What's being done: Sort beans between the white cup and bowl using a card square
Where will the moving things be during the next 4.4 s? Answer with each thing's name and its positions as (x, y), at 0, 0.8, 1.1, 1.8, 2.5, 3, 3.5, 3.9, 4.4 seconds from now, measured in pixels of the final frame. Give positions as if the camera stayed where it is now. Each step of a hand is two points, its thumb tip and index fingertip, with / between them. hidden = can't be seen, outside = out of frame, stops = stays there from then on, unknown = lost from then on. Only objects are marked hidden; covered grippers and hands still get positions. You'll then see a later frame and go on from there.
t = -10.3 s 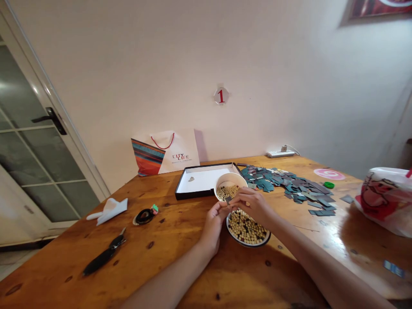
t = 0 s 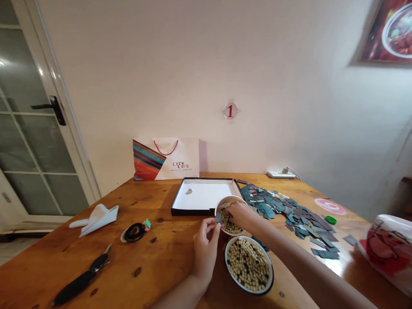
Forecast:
small grey card square: (218, 219) (220, 221) (219, 221) (218, 221) (225, 215) (233, 222) stops
left hand: (218, 225)/(218, 221) (221, 226)/(221, 223) (220, 226)/(220, 223) (219, 225)/(217, 223) (226, 221)/(224, 220) (234, 228)/(231, 218) (234, 230)/(235, 226) stops
right hand: (231, 217)/(230, 218) (226, 214)/(225, 217) (225, 217)/(225, 220) (226, 216)/(224, 218) (237, 214)/(236, 216) (239, 224)/(237, 224) stops

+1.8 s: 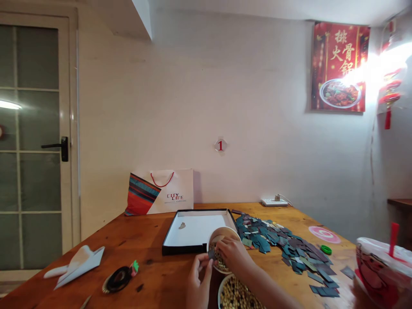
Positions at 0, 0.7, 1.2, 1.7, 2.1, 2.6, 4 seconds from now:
small grey card square: (211, 255) (217, 248) (226, 254) (226, 257) stops
left hand: (212, 260)/(211, 258) (219, 254)/(217, 253) (226, 261)/(224, 251) (227, 263)/(228, 259) (229, 264)/(227, 259) (228, 265)/(228, 257) (228, 269)/(227, 260)
right hand: (221, 250)/(218, 252) (230, 246)/(229, 249) (232, 256)/(230, 257) (231, 259)/(230, 259) (232, 259)/(230, 260) (230, 259)/(230, 259) (230, 265)/(231, 268)

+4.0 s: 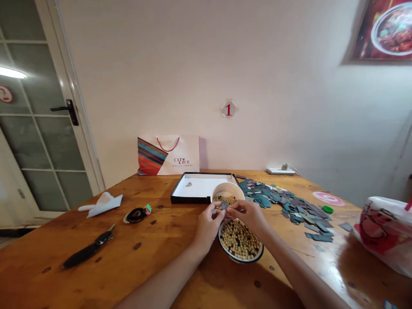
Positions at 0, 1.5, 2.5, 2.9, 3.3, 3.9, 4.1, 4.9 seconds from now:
small grey card square: (224, 205) (227, 208) (228, 210) (228, 210) (227, 207) (228, 237) (228, 237) (228, 232)
left hand: (227, 211)/(226, 206) (230, 214)/(231, 209) (232, 215)/(231, 213) (231, 214)/(231, 213) (229, 213)/(229, 208) (228, 211)/(233, 208) (228, 212)/(233, 210) (238, 246)/(238, 234)
right hand: (228, 209)/(229, 212) (232, 208)/(232, 209) (231, 208)/(232, 209) (231, 208)/(232, 209) (235, 205)/(235, 206) (240, 198)/(241, 200) stops

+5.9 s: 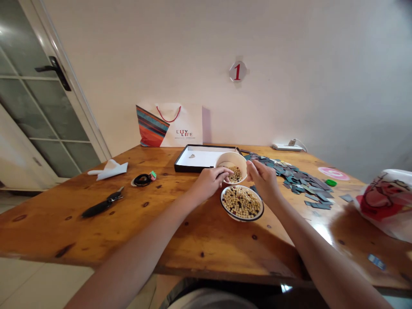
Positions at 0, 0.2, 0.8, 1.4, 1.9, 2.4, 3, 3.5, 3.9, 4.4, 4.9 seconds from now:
small grey card square: (225, 175) (224, 174) (231, 171) (231, 170) (228, 170) (233, 177) hidden hidden hidden hidden hidden
small dark card square: hidden hidden hidden hidden hidden hidden hidden hidden hidden (261, 180) (249, 177)
left hand: (229, 174)/(235, 174) (225, 171)/(234, 165) (232, 174)/(229, 175) (231, 172)/(229, 174) (227, 169)/(225, 171) (233, 176)/(232, 176) (236, 178)/(236, 177) (238, 182)/(238, 184) (239, 184)/(239, 186) (240, 185)/(240, 187) (240, 188)/(241, 182)
right hand: (248, 164)/(250, 177) (251, 162)/(250, 175) (234, 177)/(236, 182) (235, 174)/(237, 180) (251, 163)/(261, 178) (268, 159)/(263, 166) (307, 153)/(300, 162) (253, 192)/(263, 194) (259, 193)/(262, 192) (258, 182)/(262, 183) (250, 178)/(247, 173)

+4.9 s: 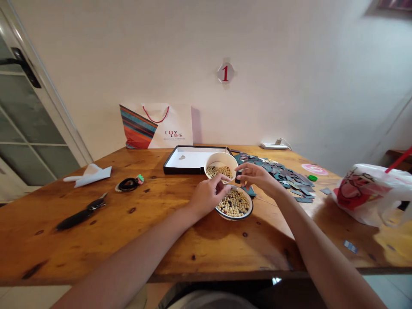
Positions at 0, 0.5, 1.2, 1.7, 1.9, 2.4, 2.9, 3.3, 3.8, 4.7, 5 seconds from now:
small dark card square: (238, 177) (230, 182) (229, 178) (232, 184) (232, 184) (228, 178) (233, 175) (229, 180) stops
left hand: (230, 188)/(231, 182) (230, 190)/(232, 177) (229, 183)/(229, 173) (230, 184)/(234, 178) (230, 185)/(234, 179) (227, 181)/(227, 179) (224, 178)/(222, 172) (226, 182)/(223, 175) stops
right hand: (239, 178)/(236, 173) (232, 180)/(230, 177) (232, 182)/(230, 184) (234, 187)/(231, 188) (234, 188)/(231, 189) (230, 183)/(230, 187) (235, 179)/(236, 180) (232, 184)/(230, 183) (232, 184)/(230, 182) stops

